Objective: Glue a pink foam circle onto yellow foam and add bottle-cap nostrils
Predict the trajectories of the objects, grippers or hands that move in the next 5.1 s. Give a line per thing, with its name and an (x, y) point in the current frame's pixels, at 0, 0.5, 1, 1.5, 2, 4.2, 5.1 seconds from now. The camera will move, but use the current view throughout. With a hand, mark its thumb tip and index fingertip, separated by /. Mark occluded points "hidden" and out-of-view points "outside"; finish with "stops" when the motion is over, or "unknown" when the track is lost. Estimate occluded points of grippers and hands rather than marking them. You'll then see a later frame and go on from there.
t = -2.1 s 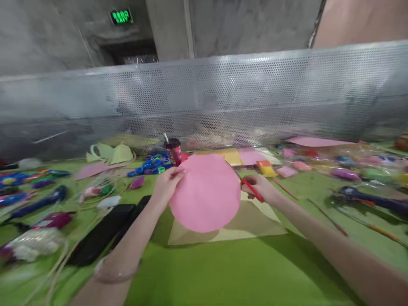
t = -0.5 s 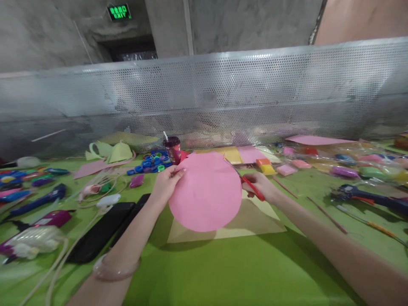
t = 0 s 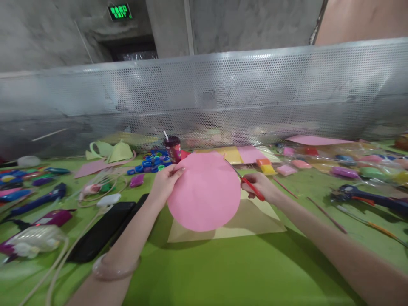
red-handled scissors: (247, 184) (246, 183) (247, 184) (247, 185) (247, 184) (246, 194) (263, 173)
right hand: (241, 187)/(245, 189) (239, 186)/(246, 189) (240, 188)/(243, 189) (241, 189)/(243, 190) (241, 188)/(245, 190) (251, 195)/(246, 193) (262, 175)/(264, 175)

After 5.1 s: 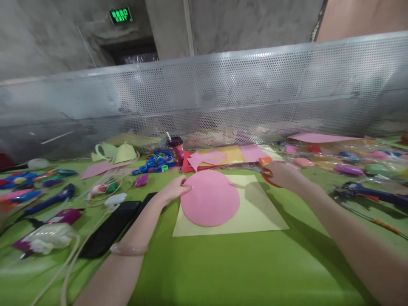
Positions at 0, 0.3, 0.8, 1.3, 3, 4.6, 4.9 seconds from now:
pink foam circle: (210, 198) (209, 200) (255, 222) (277, 234) (208, 191) (204, 209) (211, 212)
pale yellow foam sheet: (229, 206) (229, 209) (248, 230) (269, 241) (235, 190) (223, 208) (230, 214)
red-handled scissors: (265, 172) (274, 166) (284, 153) hidden (344, 147) hidden (259, 179)
left hand: (194, 187)/(190, 186) (195, 183)/(194, 180) (221, 183)/(223, 173) (231, 180)/(232, 155) (177, 181)/(175, 177) (187, 185)/(182, 179) (208, 207)/(208, 192)
right hand: (264, 174)/(266, 173) (274, 167)/(276, 170) (285, 155)/(290, 160) unknown

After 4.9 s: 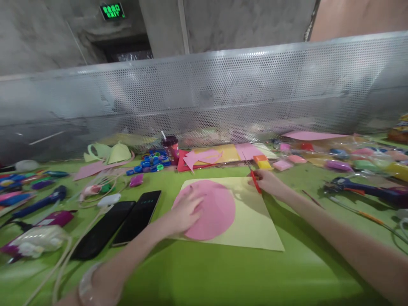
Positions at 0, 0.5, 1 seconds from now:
pink foam circle: (206, 209) (222, 212) (221, 218)
left hand: (203, 205)/(204, 189) (233, 214)/(226, 196) (232, 220)/(223, 197)
right hand: (249, 182)/(248, 179) (248, 183)/(247, 181) (261, 177)/(258, 173)

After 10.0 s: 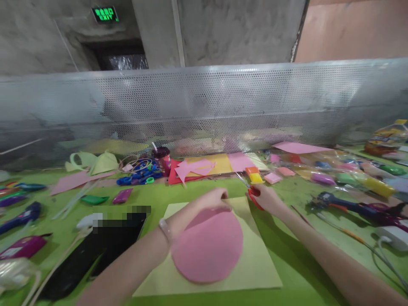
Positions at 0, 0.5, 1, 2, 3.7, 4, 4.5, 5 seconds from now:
pink foam circle: (208, 244) (194, 272) (202, 265) (200, 261) (197, 269) (196, 269) (199, 271) (198, 272)
pale yellow foam sheet: (210, 244) (207, 265) (209, 256) (210, 254) (207, 262) stops
red-handled scissors: (251, 192) (254, 203) (264, 212) (273, 222) (278, 225) (278, 222) stops
left hand: (230, 209)/(226, 202) (224, 232)/(228, 227) (235, 217)/(228, 223) (234, 213)/(228, 220) (234, 218)/(231, 226) stops
right hand: (249, 191)/(252, 196) (259, 204)/(261, 209) (258, 214)/(269, 219) (275, 227)/(280, 231) (282, 223)/(287, 232) (286, 224)/(287, 226) (283, 223)/(285, 226) (280, 222)/(283, 229)

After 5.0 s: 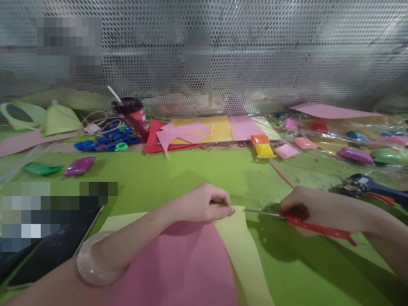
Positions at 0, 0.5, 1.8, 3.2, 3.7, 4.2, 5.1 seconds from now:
pink foam circle: (177, 269) (177, 271) (175, 273) (176, 274) (176, 271) (176, 259) (175, 265)
pale yellow foam sheet: (190, 260) (190, 261) (190, 263) (191, 264) (190, 261) (190, 248) (190, 255)
red-handled scissors: (293, 219) (292, 219) (290, 219) (291, 220) (290, 209) (265, 212) (262, 219)
left hand: (234, 213)/(226, 217) (233, 212)/(225, 217) (234, 212)/(226, 217) (234, 213)/(226, 218) (233, 208)/(224, 214) (231, 200)/(224, 206) (233, 200)/(225, 205)
right hand: (302, 219)/(307, 233) (301, 221)/(307, 232) (302, 223)/(307, 235) (299, 222)/(306, 234) (294, 213)/(299, 221) (255, 223)/(269, 226) (245, 235)/(248, 236)

